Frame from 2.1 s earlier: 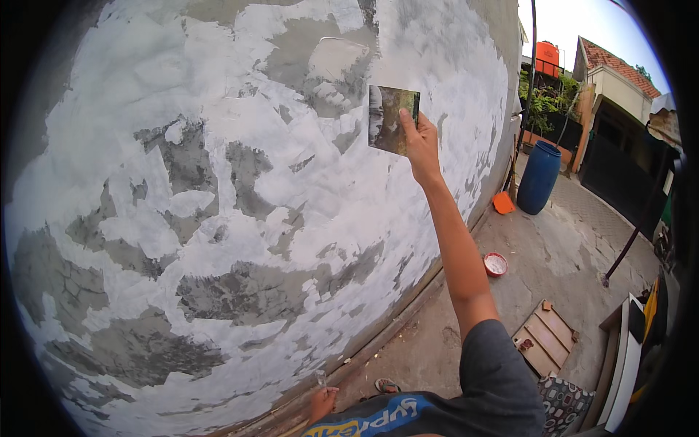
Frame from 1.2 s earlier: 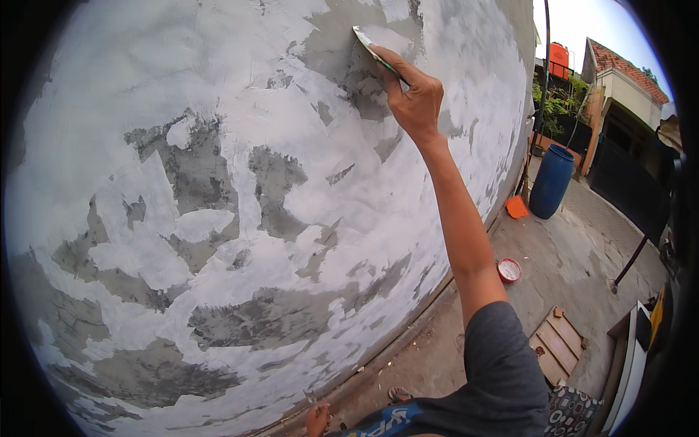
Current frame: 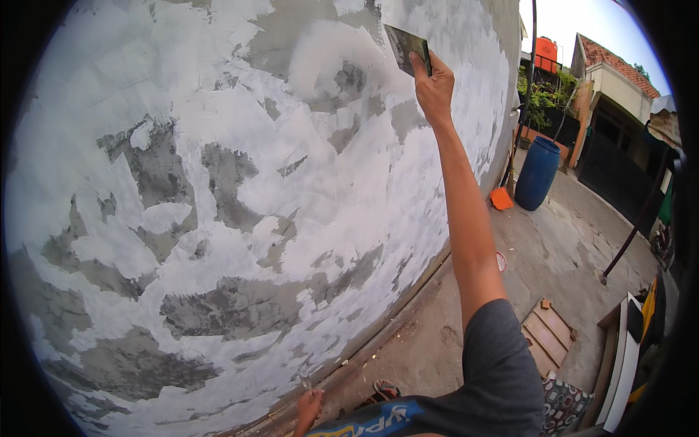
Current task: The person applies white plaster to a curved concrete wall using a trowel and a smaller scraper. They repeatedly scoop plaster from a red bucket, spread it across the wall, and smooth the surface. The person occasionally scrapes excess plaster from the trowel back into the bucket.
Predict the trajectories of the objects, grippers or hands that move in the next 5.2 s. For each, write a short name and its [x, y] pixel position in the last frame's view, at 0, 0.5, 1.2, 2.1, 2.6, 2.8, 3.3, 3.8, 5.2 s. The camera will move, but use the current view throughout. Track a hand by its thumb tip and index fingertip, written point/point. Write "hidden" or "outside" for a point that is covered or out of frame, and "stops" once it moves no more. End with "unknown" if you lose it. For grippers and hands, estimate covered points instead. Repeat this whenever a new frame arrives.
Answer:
wide rectangular metal plastering blade: [408, 51] [348, 87] [324, 137] [312, 150] [328, 94] [338, 133] [345, 158] [382, 110] [400, 103]
narrow putty knife with yellow handle: [308, 387] [306, 401] [313, 396] [308, 399] [304, 405] [303, 398] [299, 404] [308, 399] [310, 398]
left hand: [319, 393]/[322, 393] [317, 405]/[321, 406] [323, 400]/[326, 401] [319, 406]/[322, 407] [316, 408]/[319, 409] [312, 403]/[316, 404] [310, 410]/[313, 410] [319, 406]/[322, 407] [321, 405]/[324, 405]
right hand: [411, 54]/[408, 49] [361, 101]/[349, 81] [318, 163]/[316, 133] [327, 162]/[318, 148] [339, 111]/[329, 91] [355, 148]/[341, 130] [350, 172]/[346, 152] [386, 121]/[382, 107] [400, 98]/[397, 103]

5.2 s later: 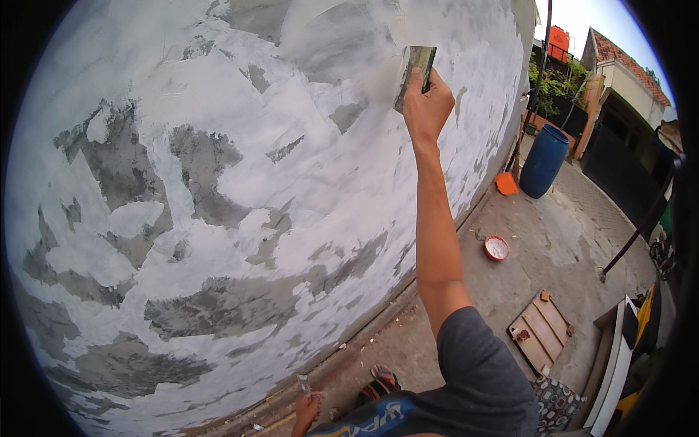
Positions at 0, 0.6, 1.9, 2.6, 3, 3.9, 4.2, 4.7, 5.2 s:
wide rectangular metal plastering blade: [415, 76] [408, 46] [401, 60] [369, 122] [437, 167] [446, 85] [421, 113] [427, 96] [451, 130]
narrow putty knife with yellow handle: [306, 388] [302, 386] [309, 378] [295, 393] [288, 410] [317, 373] hidden hidden hidden
left hand: [317, 395]/[320, 395] [311, 392]/[313, 391] [319, 385]/[322, 385] [306, 399]/[309, 398] [298, 411]/[302, 412] [328, 377]/[328, 381] [332, 390]/[332, 393] [338, 385]/[336, 390] [350, 362]/[351, 363]
right hand: [416, 70]/[411, 76] [403, 49]/[406, 33] [404, 63]/[407, 61] [373, 131]/[375, 124] [450, 165]/[441, 160] [450, 104]/[451, 85] [429, 129]/[422, 110] [422, 120]/[429, 92] [459, 136]/[451, 133]

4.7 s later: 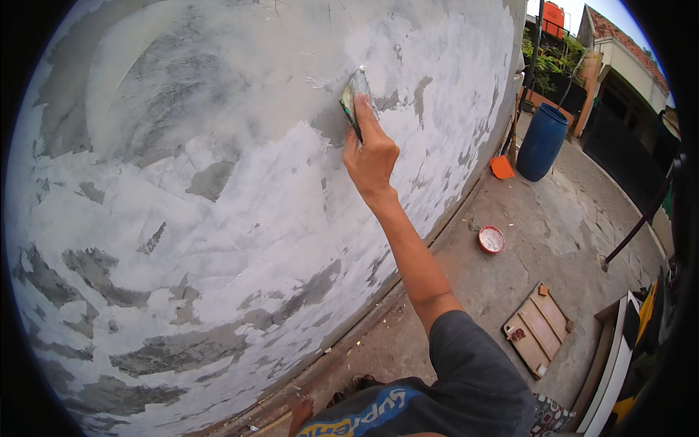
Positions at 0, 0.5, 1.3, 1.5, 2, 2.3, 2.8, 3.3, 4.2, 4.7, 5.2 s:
wide rectangular metal plastering blade: [357, 102] [393, 145] [351, 333] [328, 331] [335, 333] [335, 334] [338, 338] [331, 348] [325, 358] [315, 334] [323, 346]
narrow putty knife with yellow handle: hidden hidden [366, 348] [392, 307] [395, 321] [391, 320] [376, 325] [388, 245] [370, 173] [376, 242] [320, 158]
left hand: [313, 399]/[313, 403] [318, 381]/[321, 381] [344, 347]/[351, 335] [331, 346]/[337, 333] [336, 348]/[347, 344] [334, 348]/[346, 341] [338, 352]/[345, 348] [329, 355]/[335, 363] [323, 365]/[329, 369] [309, 341]/[306, 332] [317, 353]/[314, 345]
right hand: [354, 134]/[358, 96] [404, 153]/[395, 148] [361, 355]/[360, 333] [401, 322]/[399, 308] [409, 327]/[404, 315] [404, 328]/[400, 318] [392, 332]/[385, 320] [398, 266]/[396, 246] [374, 205]/[372, 167] [379, 259]/[378, 232] [318, 200]/[318, 164]

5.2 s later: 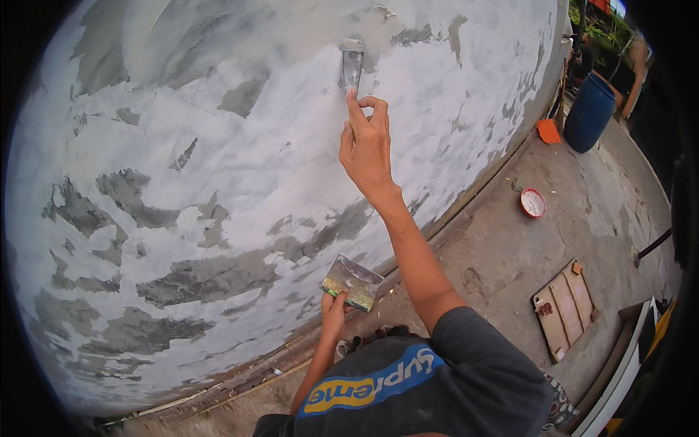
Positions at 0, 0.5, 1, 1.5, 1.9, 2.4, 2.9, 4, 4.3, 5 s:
wide rectangular metal plastering blade: [352, 283] [360, 274] [353, 277] [322, 277] [345, 299] [351, 293] [363, 318] [393, 270] [371, 273] [443, 155]
narrow putty knife with yellow handle: [352, 85] [384, 212] [370, 258] [394, 274] [410, 272] [384, 300] [421, 83] [368, 291] [360, 298] [343, 319]
left hand: [345, 289]/[343, 281] [351, 278]/[332, 258] [350, 278]/[346, 259] [305, 279]/[304, 258] [332, 284]/[341, 270] [343, 284]/[349, 277] [352, 306]/[354, 302] [378, 280]/[388, 267] [365, 286]/[360, 263] [346, 304]/[362, 289]
right hand: [351, 126]/[350, 90] [405, 220]/[395, 216] [381, 272]/[376, 252] [415, 275]/[401, 268] [420, 263]/[425, 269] [396, 289]/[388, 291] [416, 108]/[421, 84] [381, 294]/[376, 295] [389, 289]/[379, 298] [452, 149]/[451, 141]

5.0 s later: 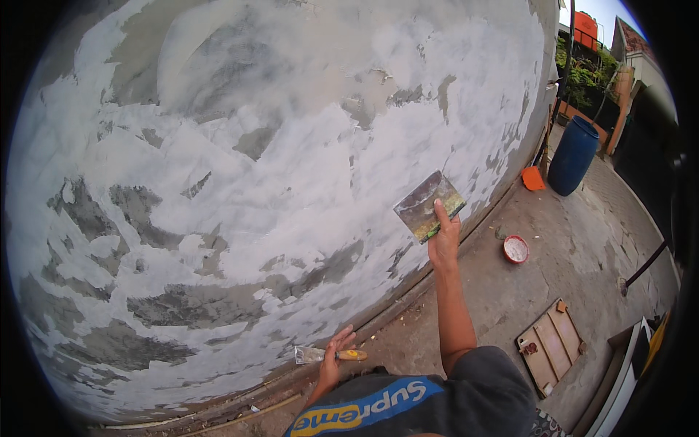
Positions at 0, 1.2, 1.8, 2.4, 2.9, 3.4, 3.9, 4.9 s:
wide rectangular metal plastering blade: [429, 206] [414, 104] [376, 127] [378, 119] [375, 115] [401, 119] [403, 86] [366, 114]
narrow putty knife with yellow handle: [328, 355] [298, 345] [306, 345] [310, 355] [320, 355] [324, 356] [334, 353] [343, 352]
left hand: [331, 340]/[347, 328] [303, 333]/[320, 334] [313, 336]/[329, 339] [317, 345]/[333, 347] [325, 345]/[339, 344] [328, 345]/[342, 346] [338, 340]/[353, 341] [348, 341]/[360, 342]
right hand: [438, 201]/[437, 193] [416, 87]/[419, 94] [380, 133]/[375, 111] [387, 133]/[380, 112] [386, 132]/[372, 108] [404, 134]/[390, 108] [425, 103]/[398, 78] [378, 137]/[368, 109]

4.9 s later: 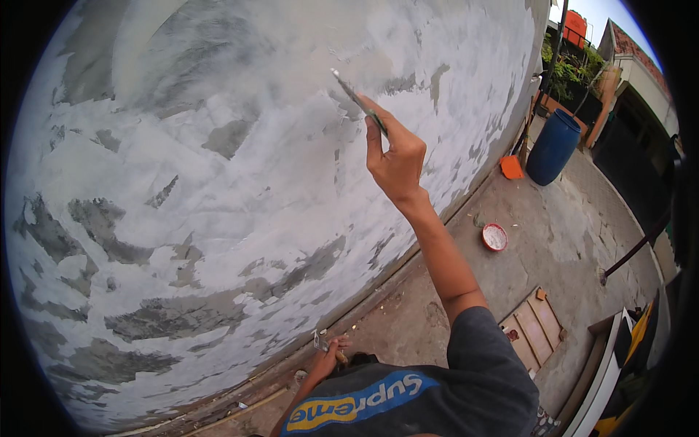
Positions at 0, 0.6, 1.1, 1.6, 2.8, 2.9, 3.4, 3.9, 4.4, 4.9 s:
wide rectangular metal plastering blade: [359, 103] [387, 71] [365, 51] [420, 78] [396, 12] outside [414, 56] [410, 105] [400, 52] [418, 45]
narrow putty knife with yellow handle: [330, 350] [321, 352] [326, 347] [315, 355] [324, 349] [324, 348] [320, 356] stops
left hand: [334, 339]/[346, 338] [323, 343]/[336, 343] [326, 338]/[338, 336] [315, 345]/[327, 344] [325, 343]/[335, 342] [325, 340]/[335, 340] [322, 347]/[332, 346] [327, 342]/[336, 342] stops
right hand: [372, 129]/[363, 98] [396, 78]/[369, 69] [380, 59]/[341, 60] [437, 85]/[412, 66] [420, 36]/[398, 8] outside [430, 72]/[412, 45] [427, 114]/[415, 92] [410, 73]/[404, 47] [438, 67]/[426, 39]

